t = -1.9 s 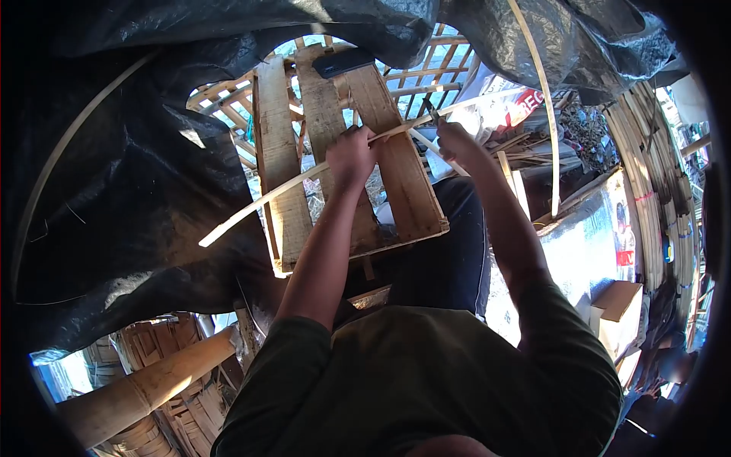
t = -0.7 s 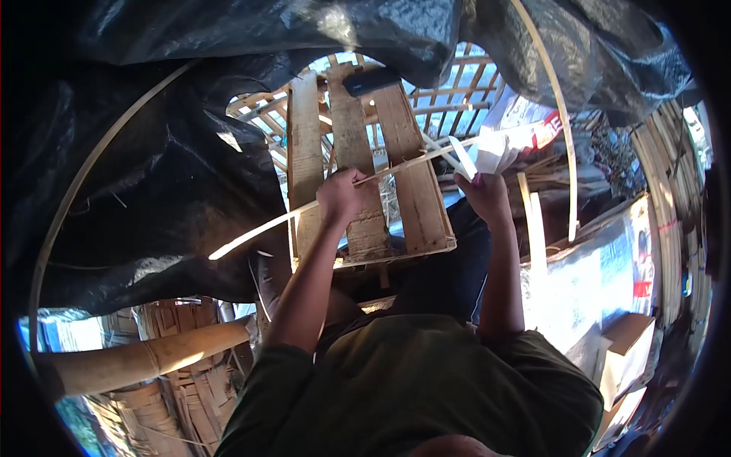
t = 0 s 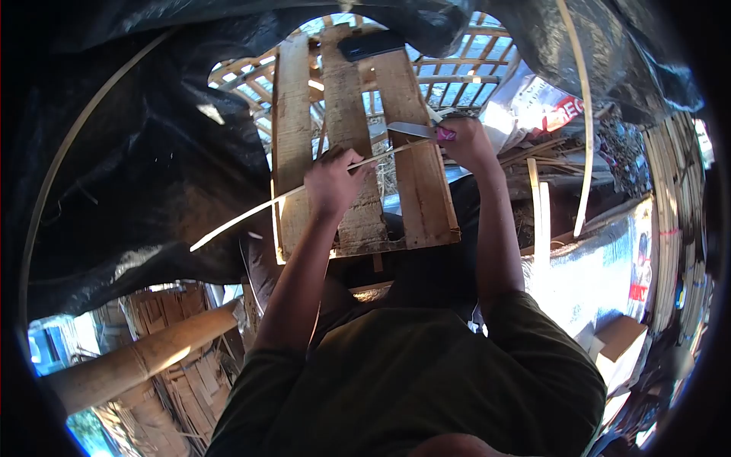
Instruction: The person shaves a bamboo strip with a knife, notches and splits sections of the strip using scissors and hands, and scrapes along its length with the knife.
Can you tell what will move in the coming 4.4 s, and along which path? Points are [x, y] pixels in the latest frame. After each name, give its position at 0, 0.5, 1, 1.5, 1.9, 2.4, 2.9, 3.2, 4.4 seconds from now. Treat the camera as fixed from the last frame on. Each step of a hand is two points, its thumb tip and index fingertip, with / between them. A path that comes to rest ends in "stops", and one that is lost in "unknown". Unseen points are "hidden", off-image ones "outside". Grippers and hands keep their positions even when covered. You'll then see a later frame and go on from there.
knife with pink handle: [434, 133] [427, 123] [429, 112] [436, 117] [435, 115] [435, 117] [436, 119] [426, 118] [433, 130]

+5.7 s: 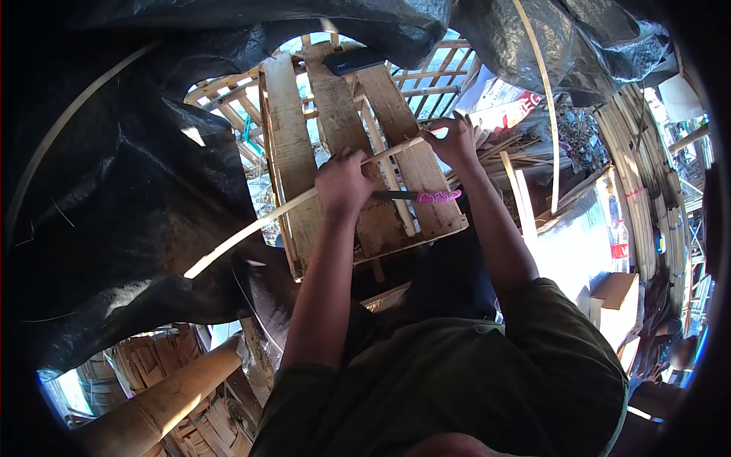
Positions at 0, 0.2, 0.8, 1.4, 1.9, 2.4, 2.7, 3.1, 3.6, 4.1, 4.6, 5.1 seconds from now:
long thin bamboo strip: [359, 165] [360, 164] [363, 163] [375, 155] [401, 143] [400, 139] [396, 142] [395, 141] [394, 150] [394, 146] [387, 143] [388, 145]
left hand: [367, 166]/[363, 162] [365, 166]/[362, 163] [364, 163]/[362, 162] [367, 160]/[364, 161] [421, 141]/[418, 128] [423, 130]/[414, 128] [422, 133]/[410, 131] [425, 135]/[413, 132] [421, 138]/[420, 133] [417, 135]/[416, 132] [399, 109]/[396, 109] [372, 109]/[365, 110]
right hand: [424, 135]/[434, 128] [428, 129]/[430, 126] [427, 128]/[432, 128] [426, 136]/[429, 132] [428, 141]/[433, 136] [422, 140]/[428, 129] [420, 144]/[428, 132] stops

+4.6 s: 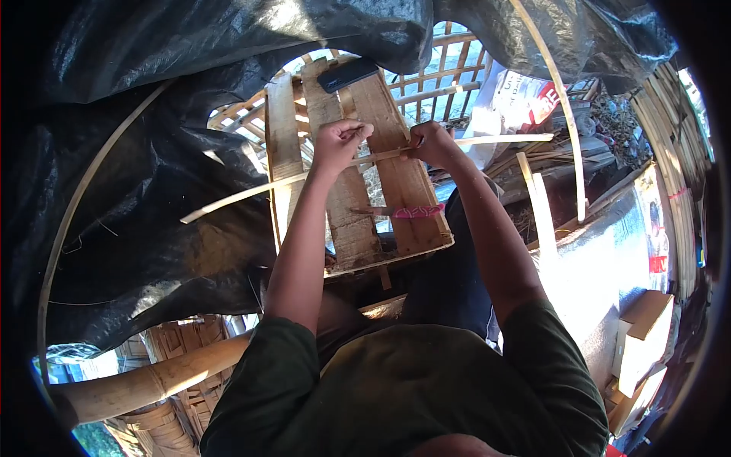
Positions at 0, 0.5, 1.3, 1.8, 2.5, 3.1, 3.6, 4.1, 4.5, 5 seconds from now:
long thin bamboo strip: [371, 158] [372, 160] [363, 163] [351, 162] [352, 171] [351, 173] [351, 173] [385, 153] [399, 150] [387, 153]
knife with pink handle: [395, 213] [395, 213] [395, 213] [395, 213] [424, 174] [424, 142] [419, 135] [454, 121] [447, 125] [428, 140]
left hand: [368, 127]/[368, 126] [349, 127]/[345, 128] [384, 156]/[386, 148] [317, 189]/[307, 181] [335, 185]/[326, 180] [346, 182]/[337, 179] stops
right hand: [402, 161]/[418, 150] [403, 161]/[416, 149] [400, 156]/[402, 148] [392, 148]/[396, 142] [444, 182]/[438, 177] [424, 131]/[435, 153] [424, 130]/[437, 150] [460, 119]/[460, 139] [451, 125]/[452, 144] [435, 135]/[439, 149]

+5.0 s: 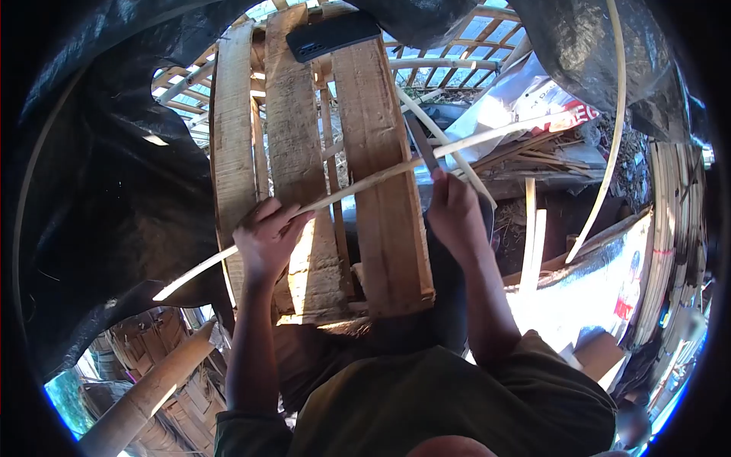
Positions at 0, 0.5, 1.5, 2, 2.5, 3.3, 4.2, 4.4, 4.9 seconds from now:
long thin bamboo strip: [372, 181] [317, 207] [325, 209] [324, 209] [335, 210] [348, 212] [342, 217] stops
knife with pink handle: [433, 165] [437, 168] [470, 154] [443, 178] [520, 171] [445, 196] [438, 211] [421, 219] [512, 200]
left hand: [310, 214]/[295, 208] [308, 219]/[296, 211] [309, 221]/[295, 215] [312, 220]/[299, 212] [314, 224]/[303, 212] stops
right hand: [446, 168]/[445, 181] [438, 183]/[444, 190] [456, 162]/[460, 182] [464, 184]/[452, 201] [491, 180]/[482, 193] [473, 203]/[463, 210] [460, 217]/[451, 229] [455, 221]/[444, 232] [458, 206]/[447, 223]

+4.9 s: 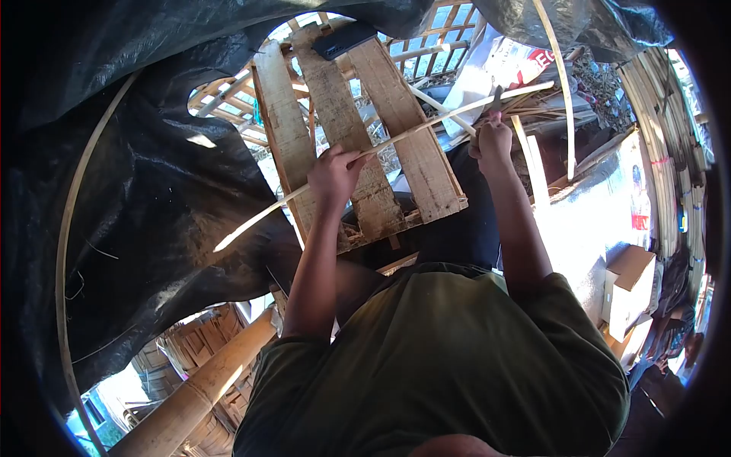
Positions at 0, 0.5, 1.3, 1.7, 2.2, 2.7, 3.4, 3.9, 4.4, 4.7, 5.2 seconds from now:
long thin bamboo strip: [384, 144] [384, 143] [382, 146] [395, 137] [400, 136] [402, 133] [397, 139] [392, 143] [391, 144] stops
knife with pink handle: [495, 113] [452, 133] [439, 138] [485, 105] [451, 108] [486, 88] [450, 110] [452, 116] [455, 120] [459, 126] [458, 114]
left hand: [368, 156]/[356, 151] [367, 157]/[357, 154] [370, 157]/[359, 153] [391, 144]/[386, 142] [397, 143]/[389, 137] [397, 141]/[390, 137] [399, 145]/[392, 139] [400, 146]/[393, 141] [402, 147]/[394, 142] [397, 149]/[392, 145] [366, 169]/[359, 164]
right hand: [461, 125]/[457, 139] [445, 139]/[441, 147] [444, 140]/[441, 155] [480, 98]/[478, 113] [454, 106]/[450, 121] [482, 101]/[476, 105] [453, 103]/[457, 119] [465, 107]/[464, 118] [456, 120]/[456, 136] [457, 119]/[454, 141] [462, 112]/[458, 130]

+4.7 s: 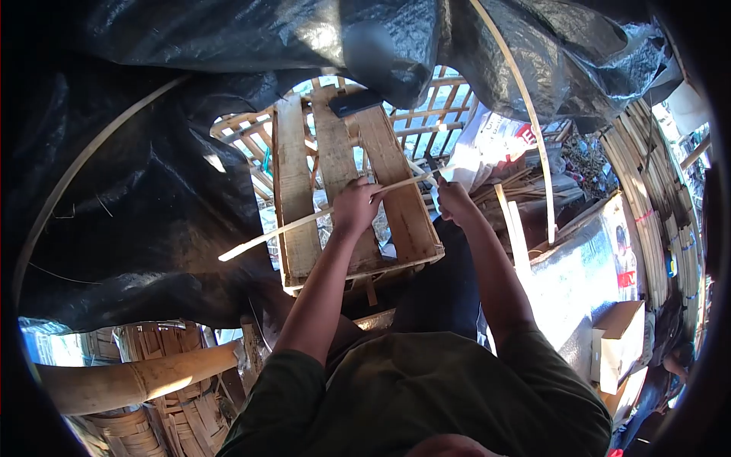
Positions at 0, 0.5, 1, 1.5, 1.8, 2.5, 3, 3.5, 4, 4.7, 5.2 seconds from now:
long thin bamboo strip: [379, 191] [377, 192] [372, 195] [362, 201] [360, 201] [358, 202] [349, 204] stops
knife with pink handle: [441, 183] [441, 170] [452, 160] [415, 139] [389, 139] [383, 139] [383, 182] [404, 210] [380, 216] stops
left hand: [383, 192]/[379, 190] [354, 205]/[349, 201] [355, 206]/[351, 202] [355, 207]/[351, 203] [356, 207]/[351, 203] [357, 207]/[351, 204] [353, 201]/[341, 181] [352, 199]/[343, 179] [353, 199]/[344, 186] [352, 197]/[344, 184] [357, 210]/[352, 201]
right hand: [440, 177]/[436, 197] [445, 169]/[440, 185] [460, 161]/[458, 163] [413, 143]/[412, 142] [391, 143]/[392, 138] [386, 141]/[391, 139] [385, 174]/[384, 173] [413, 212]/[415, 206] [450, 228]/[455, 199] [511, 297]/[508, 276] [494, 211]/[481, 191]

